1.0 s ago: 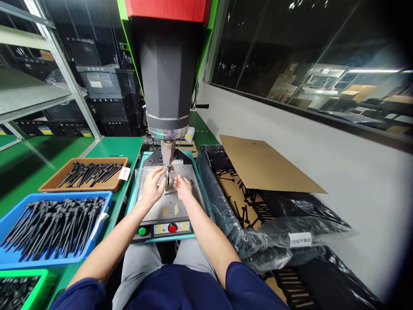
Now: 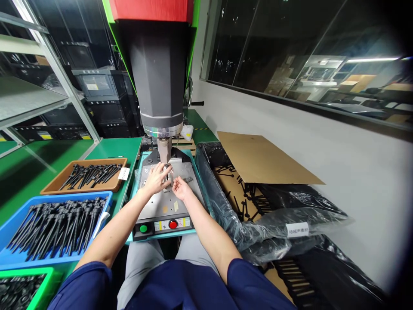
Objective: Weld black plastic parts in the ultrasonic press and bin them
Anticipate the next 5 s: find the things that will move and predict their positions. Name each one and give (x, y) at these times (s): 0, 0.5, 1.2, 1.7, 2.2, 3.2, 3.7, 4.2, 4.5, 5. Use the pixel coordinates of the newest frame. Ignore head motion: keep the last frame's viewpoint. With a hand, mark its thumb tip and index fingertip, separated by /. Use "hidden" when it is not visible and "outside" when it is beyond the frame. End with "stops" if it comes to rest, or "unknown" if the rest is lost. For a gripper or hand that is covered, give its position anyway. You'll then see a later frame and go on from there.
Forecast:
black plastic rod with head: (166, 175) (166, 175) (166, 175) (166, 175) (166, 175) (166, 177) (166, 173) (165, 175) (169, 188) (166, 194)
left hand: (170, 181)/(171, 167) (166, 181)/(171, 167) (149, 202)/(145, 188) (141, 225)/(137, 215) (141, 215)/(139, 211) (156, 175)/(156, 175) (160, 172)/(156, 170) (158, 171)/(155, 170) (160, 175)/(156, 174) (166, 203)/(163, 196)

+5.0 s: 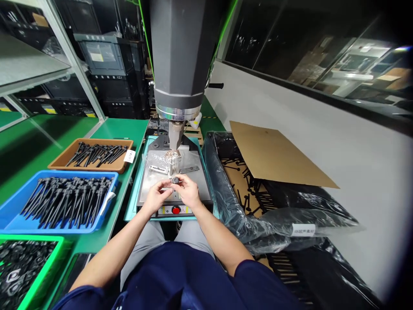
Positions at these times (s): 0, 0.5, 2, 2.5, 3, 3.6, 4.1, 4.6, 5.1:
black plastic rod with head: (175, 182) (103, 191) hidden hidden hidden hidden hidden hidden hidden
small black plastic cap: hidden hidden hidden hidden (140, 199) (162, 196) (166, 199) (168, 198) (174, 195)
left hand: (172, 190)/(169, 183) (111, 195)/(106, 191) unknown

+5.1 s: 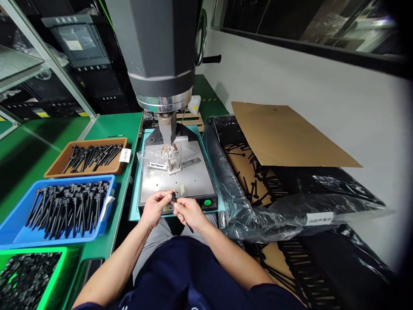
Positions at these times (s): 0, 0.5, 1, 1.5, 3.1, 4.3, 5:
black plastic rod with head: (181, 212) (180, 184) (171, 169) (169, 160) stops
left hand: (172, 196)/(173, 194) (162, 172)/(163, 165) (150, 166)/(152, 160) (148, 159)/(152, 152) (155, 166)/(153, 159) unknown
right hand: (173, 203)/(177, 213) (176, 175)/(175, 173) (170, 161)/(171, 156) (168, 151)/(171, 147) (176, 146)/(173, 148) (208, 202)/(215, 190) (207, 203)/(216, 190)

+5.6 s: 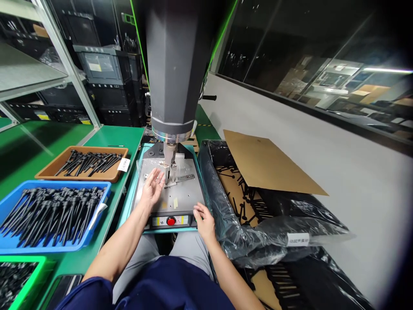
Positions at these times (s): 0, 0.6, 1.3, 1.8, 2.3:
black plastic rod with head: (168, 173) (169, 173) (169, 172) (173, 179) (178, 197)
left hand: (154, 174)/(156, 170) (155, 168)/(156, 165) (160, 169)/(159, 164) (161, 176)/(160, 170) (170, 200)/(169, 193)
right hand: (196, 211)/(197, 204) (169, 182)/(167, 175) (169, 162)/(168, 159) (174, 171)/(172, 167) (175, 196)/(177, 191)

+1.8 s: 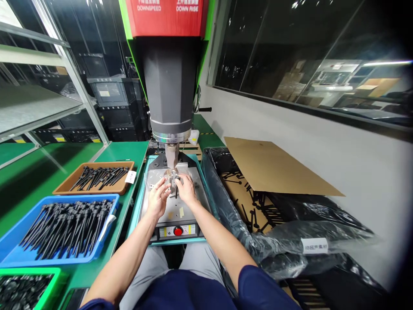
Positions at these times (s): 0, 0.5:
black plastic rod with head: (177, 187) (181, 203)
left hand: (165, 185)/(164, 179) (175, 208)/(174, 201)
right hand: (177, 179)/(176, 176) (179, 203)/(181, 198)

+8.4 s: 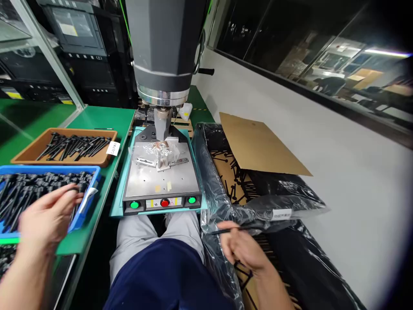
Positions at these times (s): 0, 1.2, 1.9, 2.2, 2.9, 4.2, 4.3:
black plastic rod with head: (230, 230) (161, 206) (168, 175) (162, 157) (162, 153) (161, 157) (161, 157)
clear plastic film: (157, 153) (157, 153) (154, 153) (145, 149) (142, 148) (144, 151) (145, 152)
right hand: (234, 228)/(220, 230) (154, 198)/(155, 209) (164, 163)/(166, 163) (159, 155)/(162, 152) (160, 145)/(163, 140) (170, 145)/(172, 148) (170, 145)/(172, 148)

